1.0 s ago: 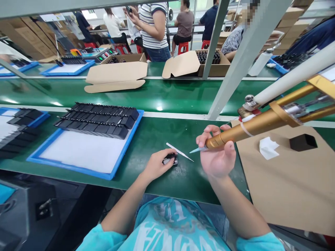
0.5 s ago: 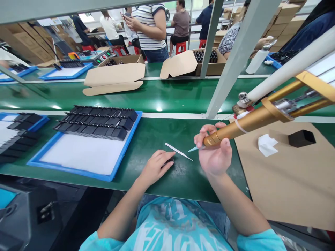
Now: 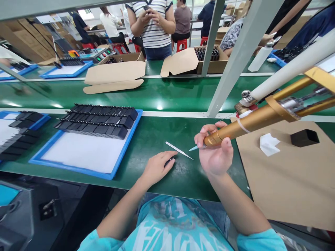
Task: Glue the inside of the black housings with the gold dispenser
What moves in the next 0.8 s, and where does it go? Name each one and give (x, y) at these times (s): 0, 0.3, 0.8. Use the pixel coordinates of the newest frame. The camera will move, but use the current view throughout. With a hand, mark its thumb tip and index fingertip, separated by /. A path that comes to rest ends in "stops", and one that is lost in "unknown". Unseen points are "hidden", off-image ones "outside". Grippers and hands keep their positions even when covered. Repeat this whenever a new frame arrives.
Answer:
black housing: (169, 162) (170, 161) (159, 157)
left hand: (173, 160)/(178, 154) (173, 164)/(176, 155) (155, 147)/(163, 144)

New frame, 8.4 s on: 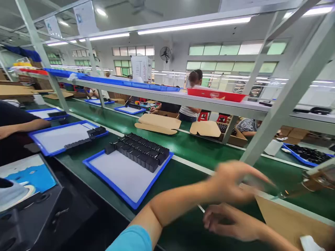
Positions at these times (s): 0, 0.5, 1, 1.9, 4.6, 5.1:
right hand: (210, 233)/(203, 225) (206, 218)/(202, 219) unknown

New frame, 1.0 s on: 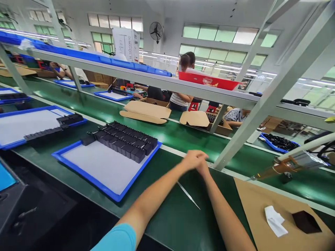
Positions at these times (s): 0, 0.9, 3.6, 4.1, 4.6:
black housing: hidden hidden (244, 156) (244, 156) (227, 152)

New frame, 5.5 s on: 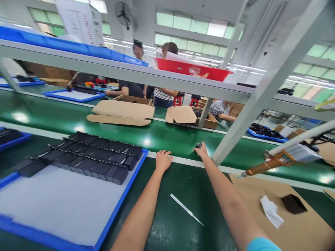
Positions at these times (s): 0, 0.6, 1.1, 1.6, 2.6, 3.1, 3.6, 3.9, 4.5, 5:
black housing: (198, 146) (203, 194) (216, 209) (220, 212) (199, 182) (185, 175) (178, 173) (178, 174) (174, 172) (170, 169)
thin white pointed stick: (186, 208) (186, 208) (192, 211) (168, 161) (171, 162) stops
white tissue: (271, 211) (271, 211) (271, 211) (271, 211) outside (217, 174) (212, 195) (208, 210) (190, 183) (194, 174)
left hand: (170, 156)/(170, 152) (173, 148)/(177, 145) (181, 206)/(188, 202) (162, 166)/(162, 165) (175, 178)/(170, 167) (169, 172)/(166, 164) (168, 172)/(167, 164) (168, 172)/(165, 164) (168, 171)/(166, 164) (165, 167)/(162, 161)
right hand: (195, 142)/(198, 141) (194, 193)/(198, 173) (202, 206)/(201, 190) (199, 206)/(198, 191) outside (220, 181)/(213, 176) unknown

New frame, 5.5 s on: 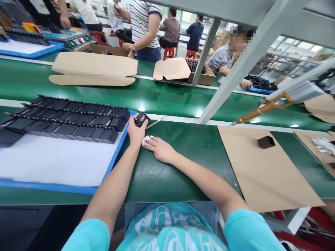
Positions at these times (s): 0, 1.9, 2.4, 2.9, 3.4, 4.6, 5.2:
black housing: (141, 120) (131, 100) (142, 96) (151, 103) (153, 125) (147, 116) (158, 120)
white tissue: (147, 141) (130, 197) (143, 211) (130, 161) (198, 127) (154, 162) (254, 240)
left hand: (146, 119)/(139, 115) (139, 103)/(127, 96) (147, 100)/(137, 92) (155, 107)/(149, 99) (155, 123)/(151, 120) (151, 114)/(146, 113) (162, 124)/(158, 119)
right hand: (157, 147)/(147, 143) (143, 187)/(140, 179) (157, 200)/(151, 194) (133, 167)/(130, 163) (191, 130)/(191, 125) (169, 163)/(158, 166) (249, 221)/(243, 227)

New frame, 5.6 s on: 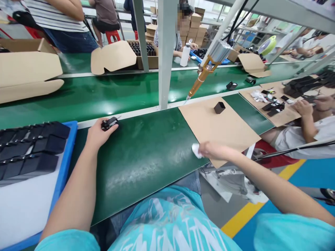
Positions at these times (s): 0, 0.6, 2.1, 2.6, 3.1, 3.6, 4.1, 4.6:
gold glue dispenser: (203, 75) (203, 75) (160, 76) (155, 80) (147, 81) (141, 83) (139, 82) (138, 83)
black housing: (109, 124) (113, 127) (125, 145) (129, 147) (129, 144) (121, 141) (120, 141) (126, 141)
white tissue: (197, 150) (209, 141) stops
left hand: (118, 126)/(111, 122) (121, 130)/(118, 124) (133, 152)/(125, 128) (127, 145)/(123, 131) (134, 149)/(130, 142) (126, 145)/(119, 137) (126, 145)/(118, 137) (133, 145)/(126, 137)
right hand: (203, 157)/(200, 160) (205, 106)/(207, 97) (147, 87)/(153, 88) (147, 88)/(152, 86) (144, 91)/(141, 89) (143, 95)/(138, 93) stops

